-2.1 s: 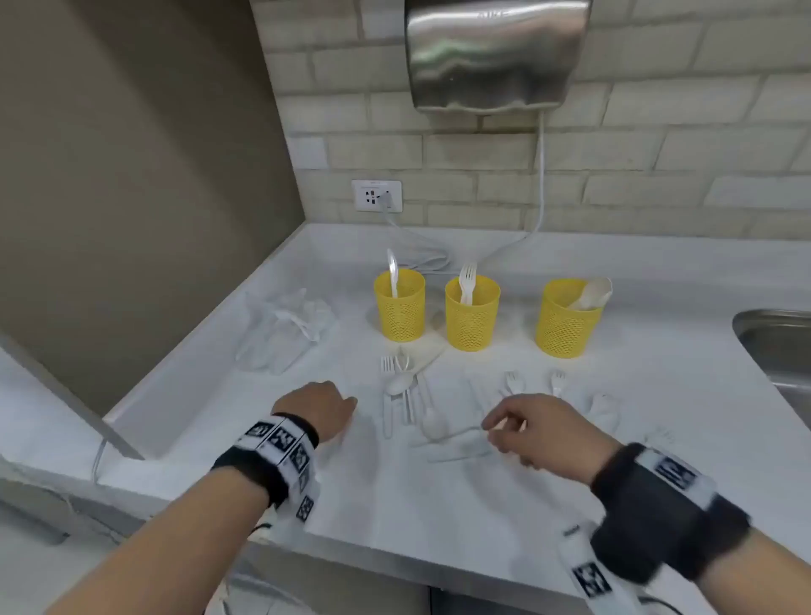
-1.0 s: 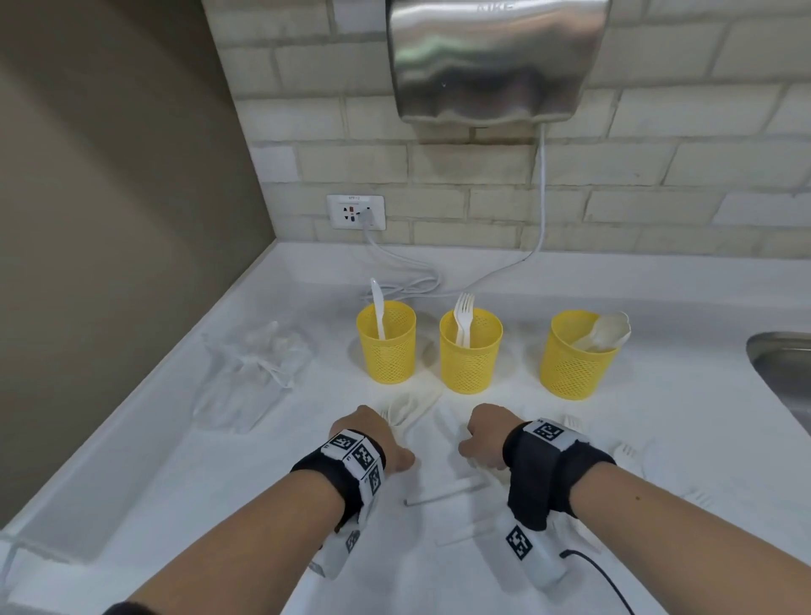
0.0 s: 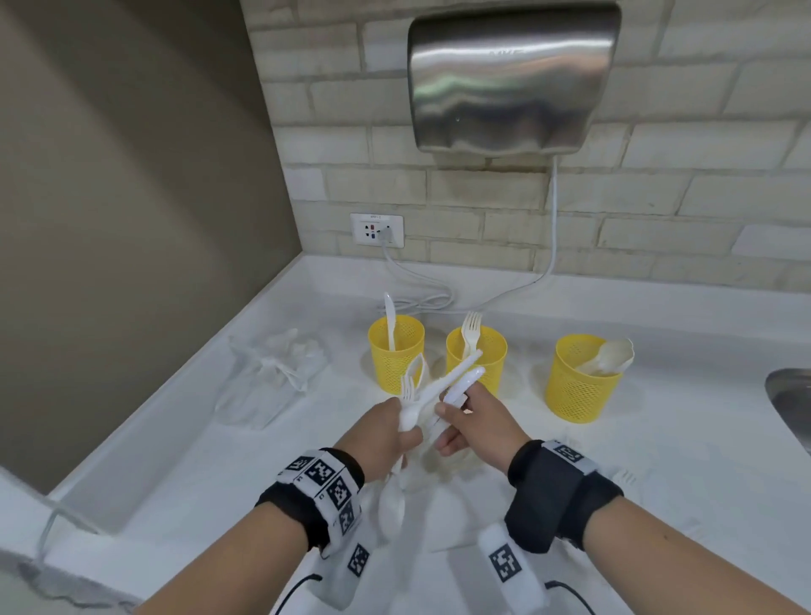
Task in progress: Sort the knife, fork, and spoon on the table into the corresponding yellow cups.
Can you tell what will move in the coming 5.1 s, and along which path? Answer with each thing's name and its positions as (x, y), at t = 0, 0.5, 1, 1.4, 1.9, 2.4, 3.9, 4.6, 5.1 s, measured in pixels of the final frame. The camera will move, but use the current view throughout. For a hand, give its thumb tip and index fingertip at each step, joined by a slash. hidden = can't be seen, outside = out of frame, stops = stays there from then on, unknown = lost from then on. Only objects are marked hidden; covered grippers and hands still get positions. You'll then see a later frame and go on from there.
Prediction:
bunch of white plastic cutlery: (407, 418) (400, 424) (396, 419) (370, 405) (376, 401) (385, 405) (372, 383) (370, 380) (363, 383)
white plastic knives: (459, 391) (454, 365) (453, 338) (477, 330) (426, 390) (440, 308) (446, 469) (456, 390) (447, 296)
left hand: (421, 425)/(412, 424) (427, 427)/(400, 417) (415, 418)/(400, 414) (380, 389)/(377, 389) (399, 379)/(386, 386) (405, 399)/(401, 398) (374, 351)/(388, 381) (389, 360)/(385, 353) (384, 365)/(379, 362)
right hand: (440, 403)/(442, 400) (449, 363)/(445, 373) (434, 342)/(447, 363) (444, 347)/(446, 350) (398, 416)/(403, 424) (432, 314)/(430, 328) (403, 435)/(392, 455) (435, 413)/(430, 408) (444, 279)/(437, 294)

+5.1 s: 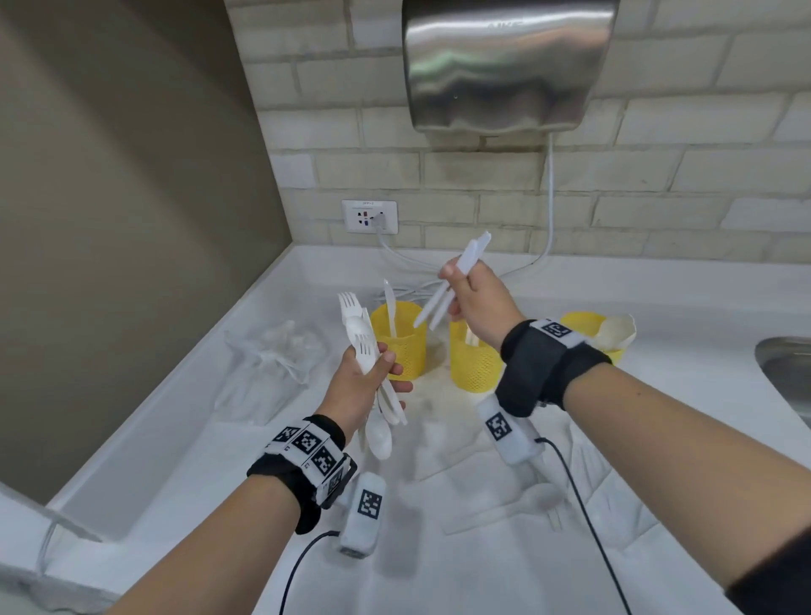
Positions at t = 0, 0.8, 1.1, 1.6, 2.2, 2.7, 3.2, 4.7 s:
bunch of white plastic cutlery: (371, 370) (365, 381) (386, 385) (413, 372) (420, 372) (436, 374) (428, 366) (392, 358)
white plastic knives: (454, 279) (388, 304) stops
bunch of white plastic forks: hidden hidden hidden (443, 327) (501, 301) (500, 306) (518, 290) (471, 319)
left hand: (392, 352)/(386, 349) (386, 364)/(381, 365) (409, 373)/(404, 369) (419, 385)/(410, 365) (424, 393)/(417, 381) (438, 395)/(436, 381) (412, 390)/(418, 355) (380, 386)/(381, 367)
right hand: (449, 262)/(442, 278) (385, 322)/(398, 321) (402, 328)/(411, 331) (409, 338)/(429, 353) (515, 261)/(505, 265) (479, 292)/(484, 300) (528, 250)/(517, 259) (472, 246)/(470, 246)

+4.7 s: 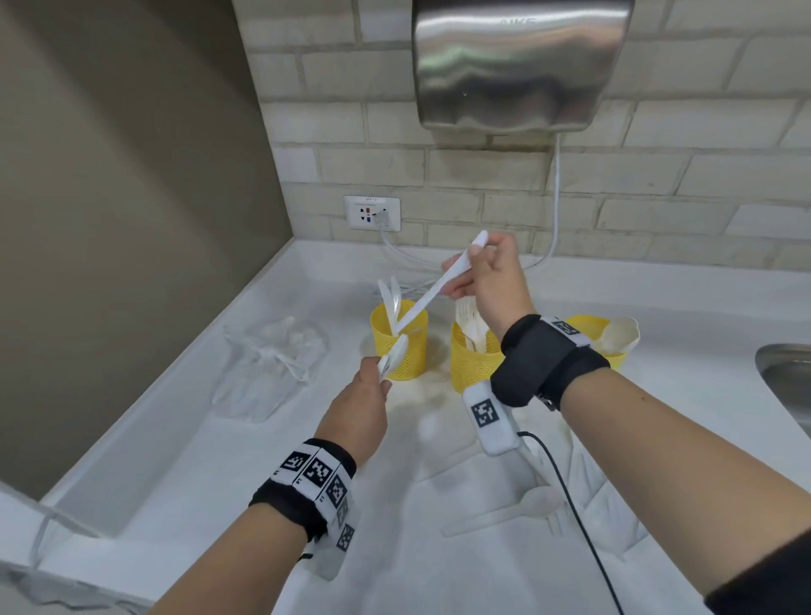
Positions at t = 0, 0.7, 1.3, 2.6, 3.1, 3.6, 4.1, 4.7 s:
bunch of white plastic cutlery: (393, 358) (402, 373) (482, 344) (631, 293) (598, 332) stops
large bunch of white plastic cutlery: (577, 488) (577, 488) (577, 488) (577, 488) (577, 488) (577, 488) (564, 472) (545, 449)
left hand: (381, 386)/(382, 367) (417, 362)/(425, 355) (422, 337)/(435, 353) (585, 358)/(574, 339) (585, 364)/(575, 342) (517, 522)/(474, 432) (494, 460)/(465, 447) (501, 459)/(520, 462)
right hand: (478, 247)/(476, 247) (403, 353)/(413, 359) (468, 364)/(481, 372) (615, 293)/(618, 308) (642, 329)/(638, 345) (594, 466)/(646, 457) (569, 469)/(602, 443) (534, 487)/(580, 426)

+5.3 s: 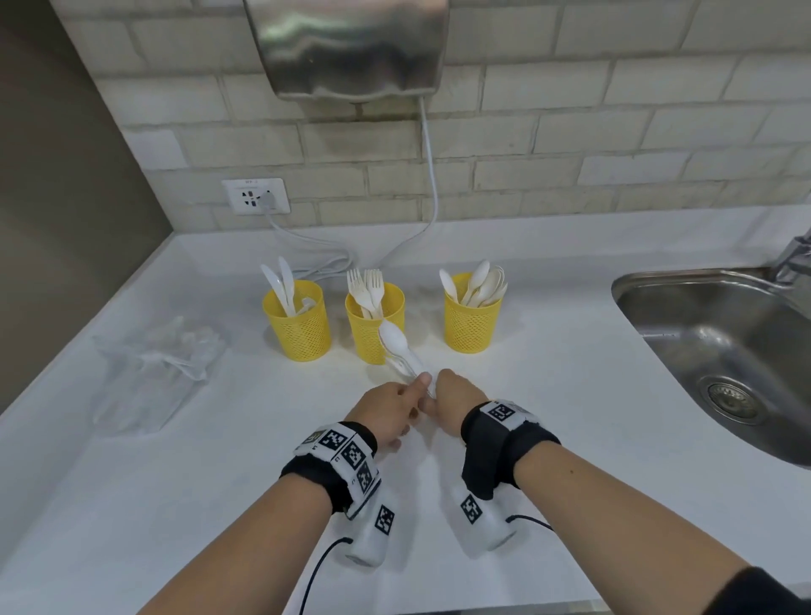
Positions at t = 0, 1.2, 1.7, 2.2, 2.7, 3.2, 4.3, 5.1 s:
large bunch of white plastic cutlery: (405, 358) (342, 307) (337, 327) (330, 325) (311, 336) (297, 350) (216, 362) (233, 344)
white plastic knives: hidden hidden (376, 290) (393, 222) (407, 229) (352, 287) (304, 243) (274, 286)
left hand: (430, 370)/(421, 408) (368, 310)/(371, 326) (366, 322)/(377, 327) (363, 340)/(359, 350) (343, 338)/(336, 351) (326, 333)/(336, 345) (261, 351)/(265, 360) (286, 359)/(279, 351)
right hand: (419, 398)/(438, 393) (349, 360)/(356, 347) (379, 266)/(377, 278) (377, 224)/(381, 243) (436, 189)/(421, 192) (320, 317)/(327, 322) (298, 223)/(294, 235) (261, 331)/(282, 319)

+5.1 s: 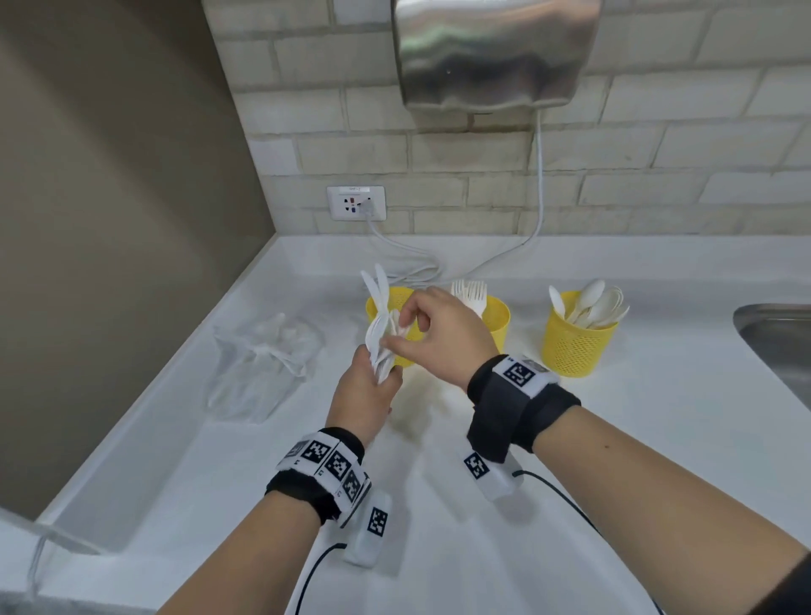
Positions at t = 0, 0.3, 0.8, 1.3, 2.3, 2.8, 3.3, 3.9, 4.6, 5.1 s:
large bunch of white plastic cutlery: (380, 349) (393, 350) (348, 346) (358, 340) (418, 330) (427, 340) (437, 342) (414, 325) (450, 313) (521, 276)
bunch of white plastic forks: hidden hidden hidden hidden hidden (449, 288) (489, 258) (500, 267) (472, 303) (472, 303)
left hand: (396, 366)/(388, 357) (402, 373)/(385, 364) (363, 366)/(349, 371) (372, 358)/(359, 360) (426, 362)/(411, 333) (438, 350)/(425, 327) (443, 357)/(433, 350) (422, 341)/(414, 337) (458, 335)/(452, 339) (470, 346)/(447, 322)
right hand: (384, 336)/(404, 326) (394, 329)/(409, 323) (460, 212)/(459, 218) (372, 315)/(405, 335) (416, 339)/(421, 333) (421, 314)/(431, 324) (486, 249)/(470, 261) (489, 274)/(489, 286) (441, 319)/(468, 338) (525, 275)/(506, 293)

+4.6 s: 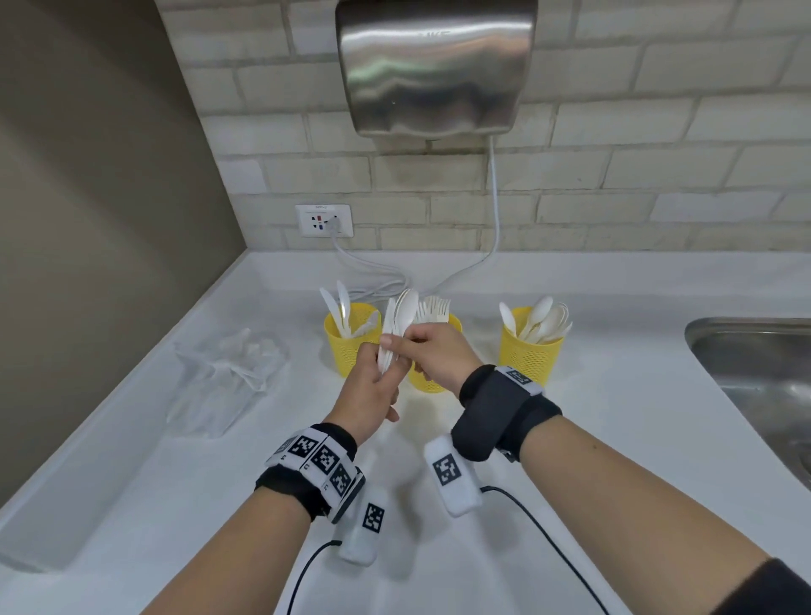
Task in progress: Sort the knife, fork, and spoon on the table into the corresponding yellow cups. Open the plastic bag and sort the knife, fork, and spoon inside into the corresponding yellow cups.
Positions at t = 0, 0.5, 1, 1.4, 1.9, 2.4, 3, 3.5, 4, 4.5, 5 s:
clear plastic bag: (223, 382) (223, 382) (223, 382) (223, 382) (223, 382) (223, 382) (251, 373) (308, 466) (340, 471) (355, 456) (358, 456)
large bunch of white plastic cutlery: (397, 330) (463, 294) (479, 327) (574, 286) (534, 317) stops
left hand: (401, 352)/(397, 355) (411, 363)/(391, 339) (492, 329)/(476, 304) (522, 327)/(519, 326) (528, 340)/(519, 333) (343, 343)/(351, 344) (228, 394)/(235, 382) (290, 451)/(293, 468) (324, 439)/(329, 438) (344, 409)/(332, 441) (347, 427)/(334, 439)
right hand: (383, 336)/(409, 354) (463, 294)/(447, 311) (474, 348)/(486, 368) (558, 285)/(559, 303) (540, 310)/(553, 296) (407, 363)/(392, 367) (302, 496)/(281, 505) (295, 463)/(300, 452) (333, 466)/(346, 467) (404, 381)/(393, 398) (389, 413)/(385, 418)

